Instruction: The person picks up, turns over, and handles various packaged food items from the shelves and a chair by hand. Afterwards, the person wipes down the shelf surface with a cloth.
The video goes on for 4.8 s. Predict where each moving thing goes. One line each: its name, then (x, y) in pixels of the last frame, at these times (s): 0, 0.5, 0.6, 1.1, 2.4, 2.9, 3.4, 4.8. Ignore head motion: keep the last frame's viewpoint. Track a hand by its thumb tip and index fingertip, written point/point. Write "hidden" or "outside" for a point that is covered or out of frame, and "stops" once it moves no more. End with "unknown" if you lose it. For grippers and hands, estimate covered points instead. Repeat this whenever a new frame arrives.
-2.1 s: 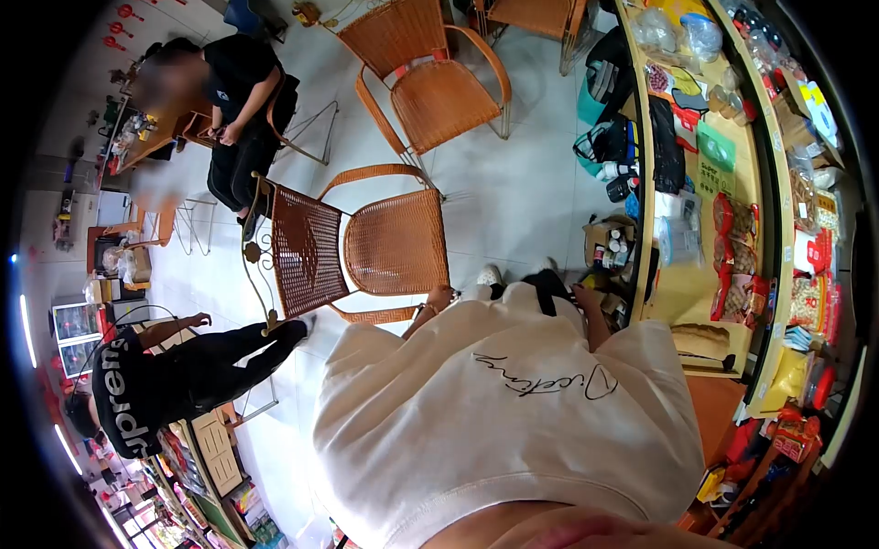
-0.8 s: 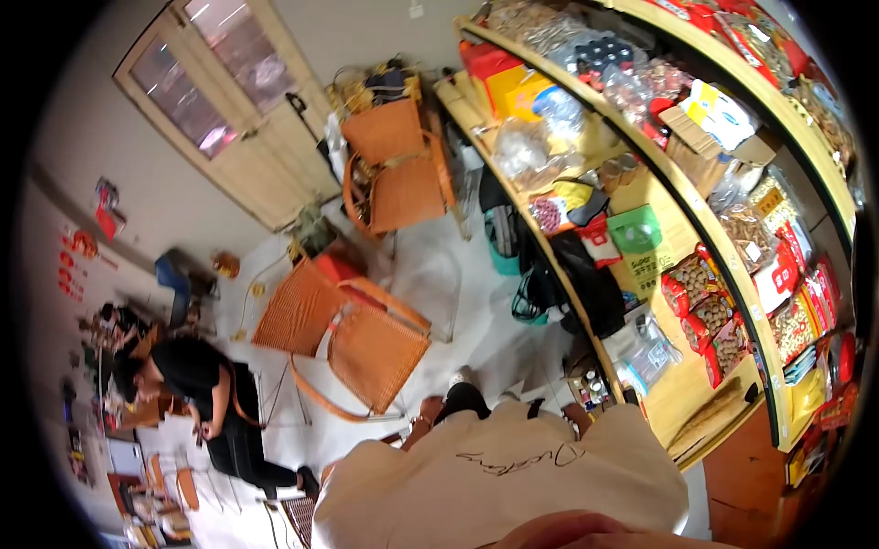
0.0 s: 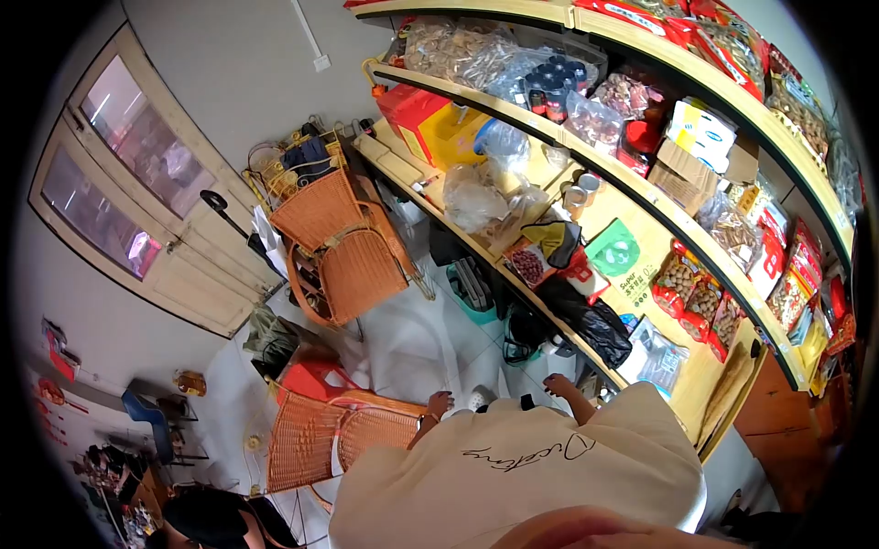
clear zip bag of dried herbs: (593, 124) (593, 124) (593, 124) (593, 124) (519, 98) (500, 118) (504, 158) (562, 296)
left hand: (447, 392)/(452, 392) (422, 365)/(425, 368) (420, 350)/(423, 353) (426, 280)/(429, 285) (494, 105)/(489, 73) (478, 118)/(512, 100) (486, 131)/(502, 123) (552, 260)/(555, 268)
right hand: (543, 383)/(544, 383) (547, 383)/(550, 387) (546, 378)/(549, 382) (506, 283)/(508, 283) (533, 89)/(538, 86) (501, 95)/(514, 102) (494, 172)/(529, 180) (540, 338)/(550, 327)

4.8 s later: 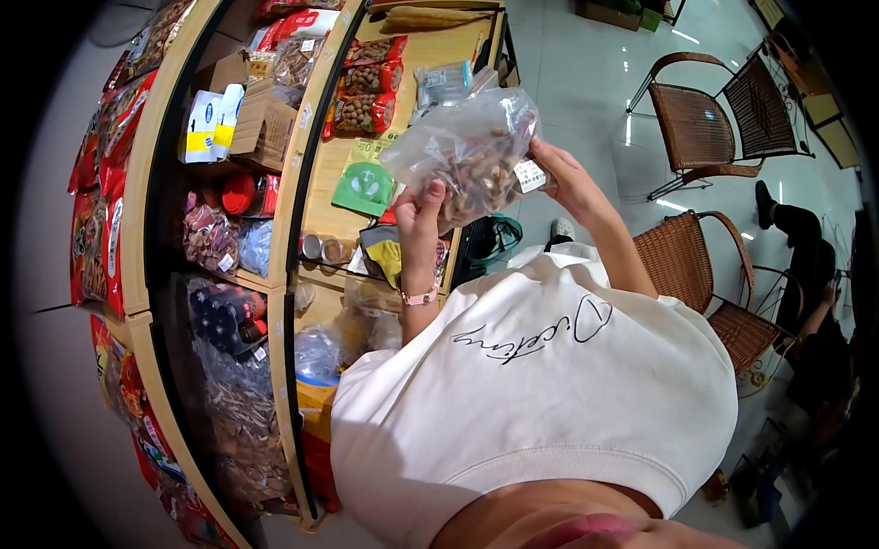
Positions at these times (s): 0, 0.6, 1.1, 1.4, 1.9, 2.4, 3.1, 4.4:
clear zip bag of dried herbs: (467, 158) (460, 189) (468, 200) (478, 208) (487, 194) (512, 170) (575, 115) (631, 16)
left hand: (436, 184)/(441, 181) (399, 207)/(417, 196) (412, 222)/(442, 206) (430, 248)/(456, 219) (462, 235)/(463, 211) (502, 213)/(488, 177) (599, 116)/(585, 98) outside
right hand: (536, 142)/(510, 149) (499, 197)/(495, 205) (501, 210)/(494, 215) (506, 203)/(492, 204) (536, 199)/(525, 202) (589, 176)/(566, 176) (649, 97)/(634, 104) (658, 4)/(654, 5)

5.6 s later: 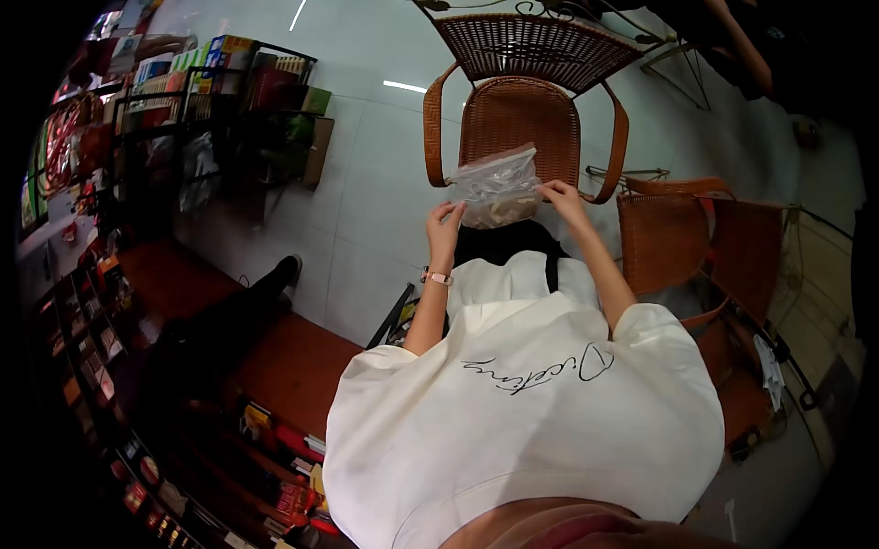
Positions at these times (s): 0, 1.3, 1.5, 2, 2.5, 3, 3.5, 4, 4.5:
clear zip bag of dried herbs: (497, 189) (501, 97) (502, 93) (502, 93) (502, 93) (502, 93) hidden hidden hidden
left hand: (462, 206)/(459, 205) (470, 78)/(474, 79) (468, 95)/(472, 98) (467, 168)/(467, 171) (544, 235)/(541, 233) (488, 336)/(488, 331) (572, 381)/(573, 377) (579, 385)/(580, 381) (502, 477)/(497, 485)
right hand: (541, 186)/(540, 191) (522, 81)/(527, 82) (528, 101)/(531, 105) (593, 165)/(596, 158) (587, 179)/(590, 172) (520, 211)/(522, 192) (530, 303)/(525, 283) unknown

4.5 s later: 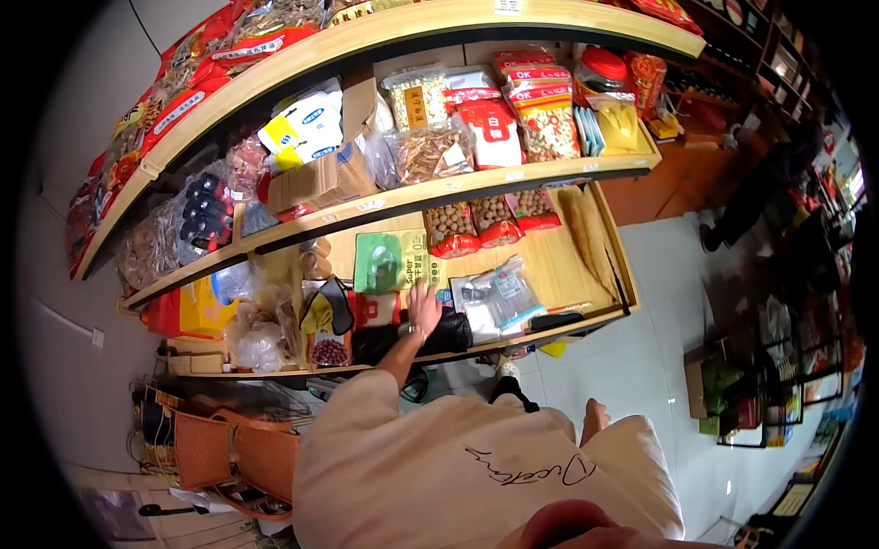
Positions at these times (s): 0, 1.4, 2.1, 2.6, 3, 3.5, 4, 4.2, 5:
left hand: (438, 301)/(435, 285) (448, 130)/(442, 106) (436, 131)/(430, 118) stops

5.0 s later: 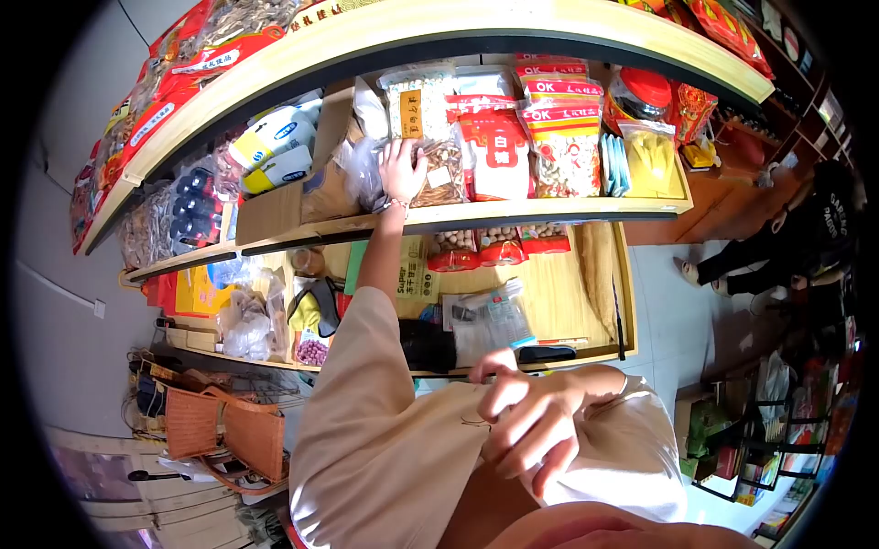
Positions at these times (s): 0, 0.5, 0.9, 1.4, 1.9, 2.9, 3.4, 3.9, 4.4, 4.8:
right hand: (541, 490)/(512, 467) (462, 142)/(467, 117) (468, 147)/(473, 132) stops

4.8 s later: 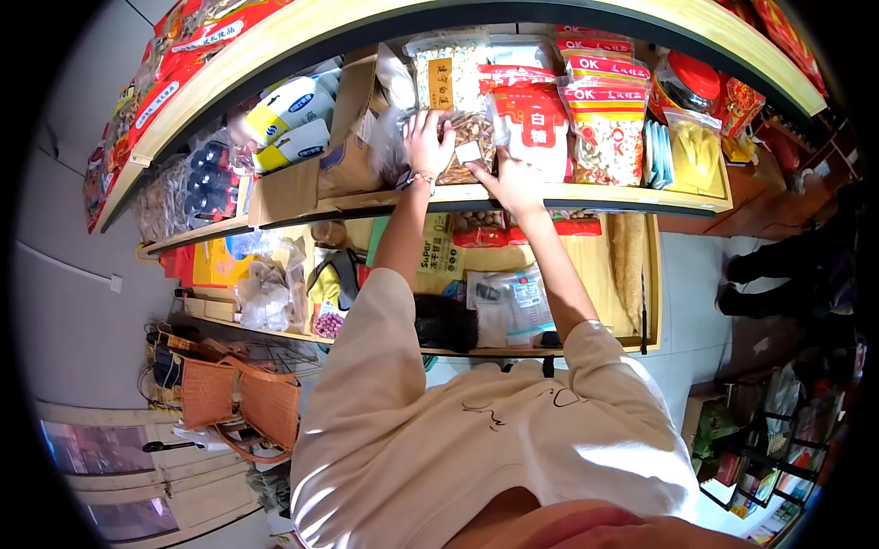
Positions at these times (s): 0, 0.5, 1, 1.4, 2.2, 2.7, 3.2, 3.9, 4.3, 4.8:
red and white bag of sugar: (533, 135) (533, 135) (533, 135) (533, 135) (533, 136) (620, 230) (638, 244) (627, 269) (638, 275) (630, 292)
left hand: (449, 124)/(445, 116) (448, 124)/(444, 115) (447, 123)/(444, 115) (448, 122)/(446, 114) (447, 122)/(446, 116) (447, 122)/(446, 117) (452, 124)/(451, 117) (451, 124)/(450, 119) (454, 126)/(452, 122) (494, 181)/(497, 166)
right hand: (474, 165)/(505, 165) (479, 163)/(497, 167) (478, 163)/(498, 173) (479, 163)/(500, 174) (516, 90)/(531, 89) (701, 131)/(668, 163) (692, 138)/(665, 161) (685, 147)/(661, 170) (696, 154)/(673, 174) (702, 168)/(678, 191)

